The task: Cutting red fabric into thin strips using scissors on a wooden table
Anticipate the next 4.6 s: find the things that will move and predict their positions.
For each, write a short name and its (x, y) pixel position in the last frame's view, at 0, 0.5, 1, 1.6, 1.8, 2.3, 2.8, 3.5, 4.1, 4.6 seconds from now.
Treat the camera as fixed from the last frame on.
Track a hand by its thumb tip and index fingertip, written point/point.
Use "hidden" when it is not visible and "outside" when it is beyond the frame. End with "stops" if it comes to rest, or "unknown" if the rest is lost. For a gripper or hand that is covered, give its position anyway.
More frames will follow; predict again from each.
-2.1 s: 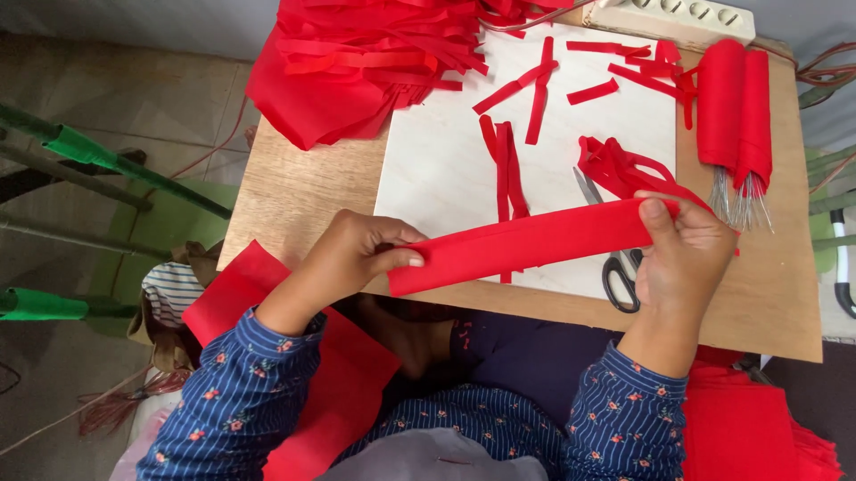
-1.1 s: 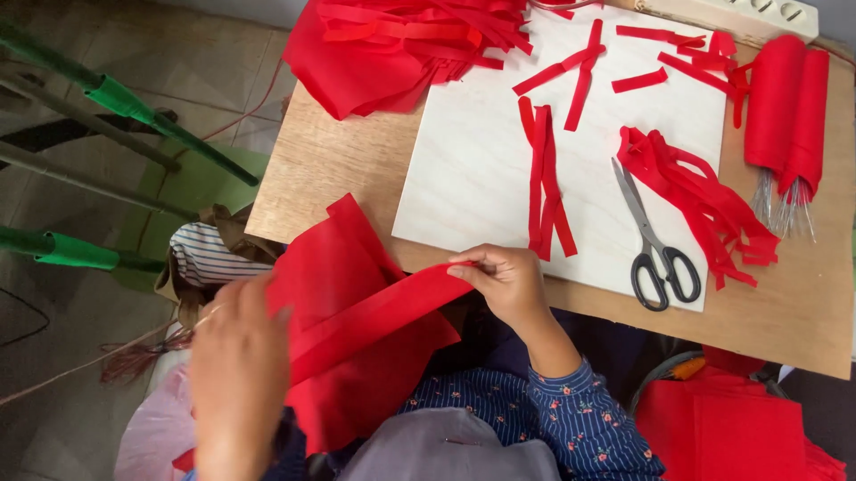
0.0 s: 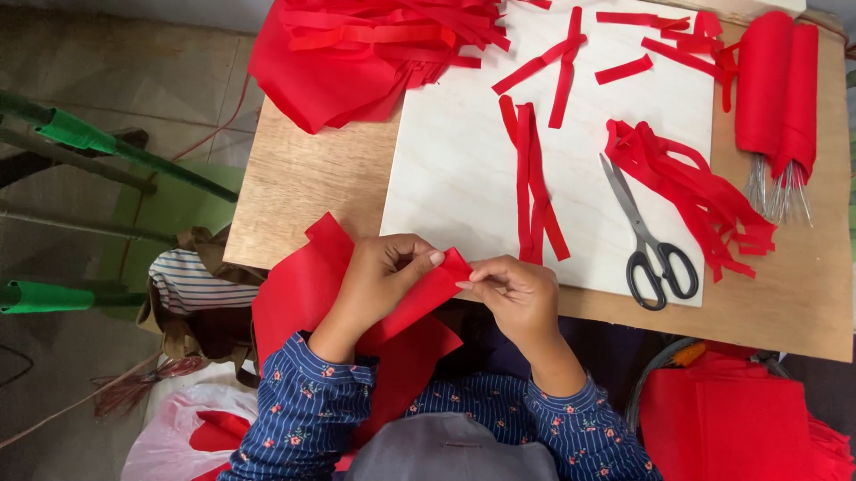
folded red fabric strip: (408, 306) (412, 303) (411, 307) (409, 311) (402, 314) (400, 324) (397, 325) (400, 321) (401, 324) (405, 326)
black-handled scissors: (645, 238) (645, 238) (645, 238) (641, 238) (643, 260) (510, 370) (492, 346) (496, 337) (499, 339) (487, 339)
left hand: (447, 255)/(444, 265) (440, 249)/(437, 255) (448, 263)/(443, 258) (446, 261)/(444, 264) (442, 264)/(443, 262) (440, 279)/(440, 277) (441, 277)/(438, 280) (442, 271)/(438, 277) (444, 271)/(438, 279) (447, 277)/(442, 284)
right hand: (458, 283)/(471, 279) (463, 273)/(481, 267) (470, 274)/(487, 265) (647, 283)/(665, 243) (657, 303)/(670, 256) (508, 425)/(493, 371) (483, 385)/(480, 348) (491, 376)/(490, 355) (492, 380)/(493, 359) (486, 381)/(478, 352)

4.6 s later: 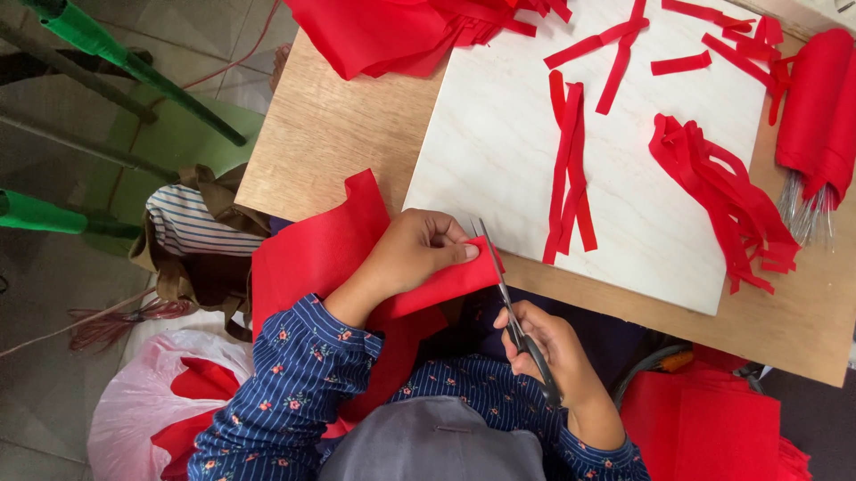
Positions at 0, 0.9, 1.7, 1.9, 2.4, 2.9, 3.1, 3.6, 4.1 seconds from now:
folded red fabric strip: (425, 294) (424, 294) (393, 283) (380, 274) (385, 304) (334, 283) (346, 280) (356, 278) (350, 272)
black-handled scissors: (512, 318) (505, 300) (478, 188) (475, 220) (501, 247) (525, 240) (531, 233) (548, 210) (555, 207)
left hand: (477, 250)/(469, 256) (476, 252)/(469, 257) (435, 240)/(433, 234) (408, 225)/(402, 222) (437, 270)/(435, 260) (453, 240)/(454, 234) (469, 241)/(466, 233) (476, 244)/(476, 224) (465, 248)/(458, 244)
right hand: (507, 359)/(496, 330) (491, 336)/(492, 312) (476, 230)/(494, 202) (474, 263)/(483, 234) (445, 292)/(479, 264) (459, 264)/(492, 251) (469, 263)/(501, 249) (479, 247)/(516, 226) (486, 244)/(523, 226)

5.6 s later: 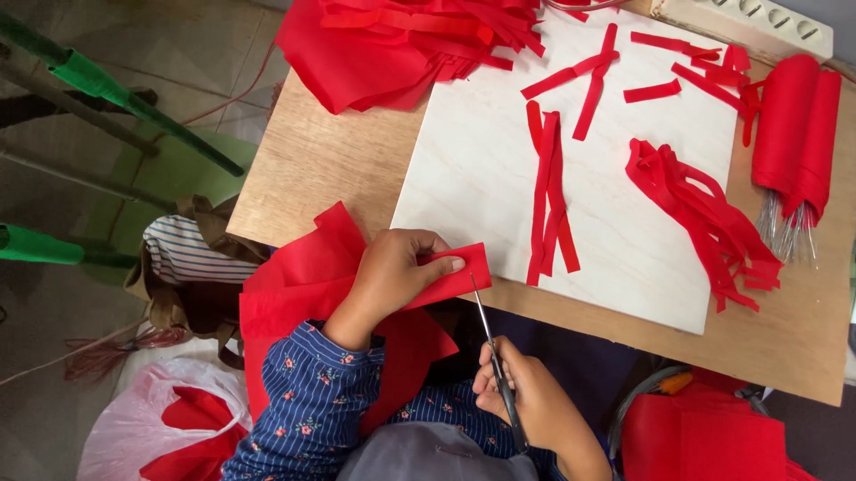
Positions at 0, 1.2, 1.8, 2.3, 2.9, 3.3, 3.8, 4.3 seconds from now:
black-handled scissors: (494, 354) (488, 326) stops
right hand: (468, 395)/(482, 371) (462, 365)/(477, 350) (465, 361)/(478, 348) (465, 362)/(481, 350) (465, 364)/(483, 351) (468, 364)/(484, 354) stops

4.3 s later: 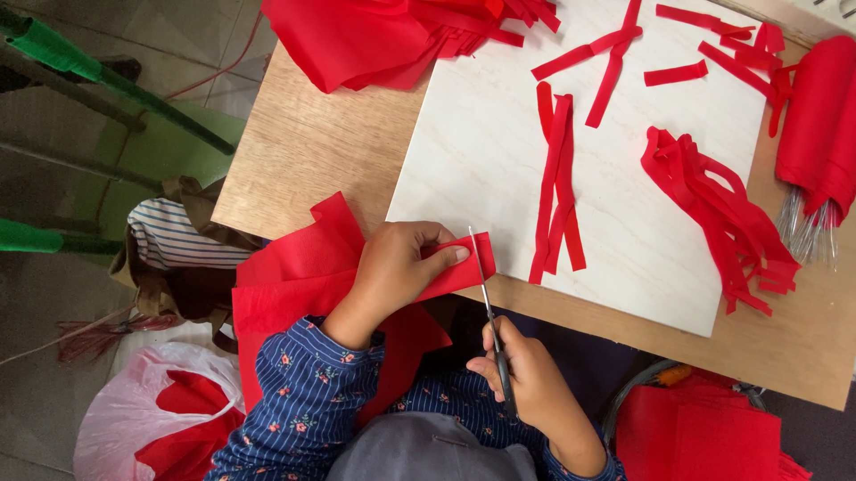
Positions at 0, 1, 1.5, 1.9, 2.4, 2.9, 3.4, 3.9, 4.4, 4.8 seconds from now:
black-handled scissors: (492, 322) (494, 312) (493, 311) (559, 285) (533, 263) (520, 326) (481, 334) (482, 325) stops
left hand: (464, 248)/(453, 260) (472, 257)/(458, 268) (471, 255)/(457, 265) (470, 272)/(459, 277) (452, 273)/(445, 266) (448, 253)/(435, 258) stops
right hand: (468, 362)/(488, 357) (469, 349)/(486, 346) (472, 347)/(488, 346) (488, 327)/(519, 315) (471, 291)/(507, 284) (492, 377)/(494, 347) (455, 382)/(470, 358) (453, 369)/(467, 348) stops

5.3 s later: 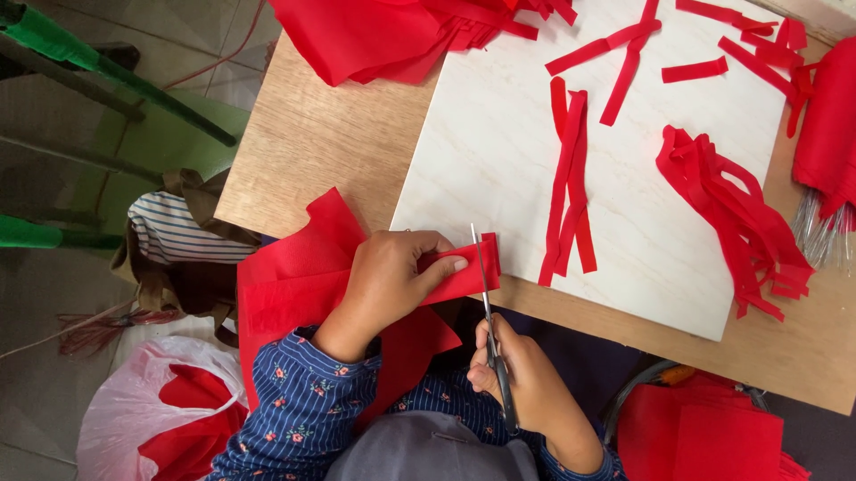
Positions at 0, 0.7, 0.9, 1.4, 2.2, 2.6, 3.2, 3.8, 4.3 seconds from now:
black-handled scissors: (491, 327) (489, 325) (490, 327) (493, 330) (583, 327) (592, 326) (623, 307) (627, 312) (620, 310)
left hand: (462, 257)/(448, 263) (461, 254)/(446, 264) (460, 257)/(446, 265) (462, 258)/(448, 265) (441, 241)/(431, 252) (445, 246)/(436, 261) stops
right hand: (461, 365)/(476, 353) (461, 363)/(479, 357) (464, 370)/(480, 360) (463, 371)/(481, 361) (564, 388)/(529, 338) (598, 404)/(531, 319) (557, 358)/(566, 273) (558, 364)/(563, 307) (551, 360)/(555, 298)

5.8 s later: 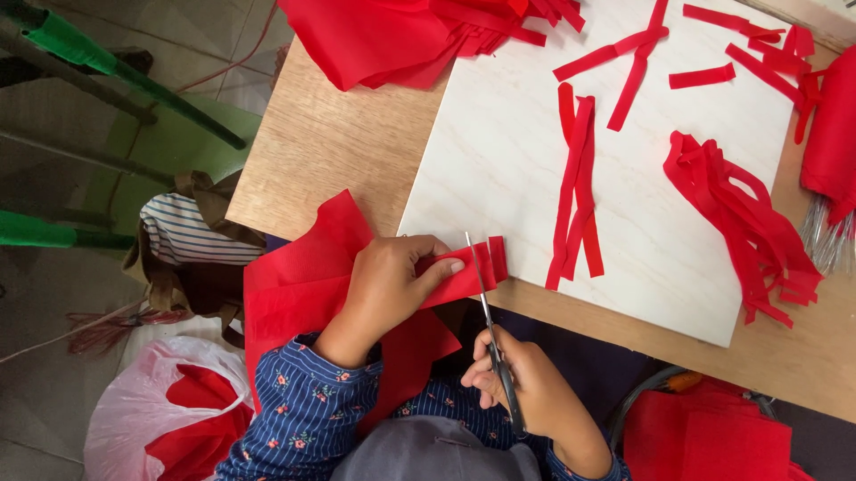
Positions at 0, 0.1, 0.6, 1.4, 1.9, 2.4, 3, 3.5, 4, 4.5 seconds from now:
folded red fabric strip: (358, 291) (359, 292) (364, 294) (363, 291) (366, 291) (365, 290) (357, 291) (336, 298) (344, 292) (352, 290)
black-handled scissors: (491, 330) (491, 330) (492, 336) (491, 335) (491, 328) (490, 325) (489, 321) (475, 350) (473, 345) (478, 336)
left hand: (460, 260)/(447, 267) (460, 261)/(448, 266) (465, 263)/(450, 273) (462, 261)/(449, 271) (465, 267)/(450, 277) (464, 262)/(452, 272) (456, 261)/(442, 270) (440, 261)/(426, 266) (435, 272)/(442, 257) (442, 273)/(451, 256)
right hand: (467, 372)/(479, 365) (467, 371)/(480, 367) (469, 376)/(482, 372) (468, 373)/(484, 371) (468, 362)/(486, 366) (469, 359)/(484, 360) (467, 358)/(484, 358) (451, 391)/(469, 375) (442, 381)/(463, 370) (449, 373)/(466, 366)

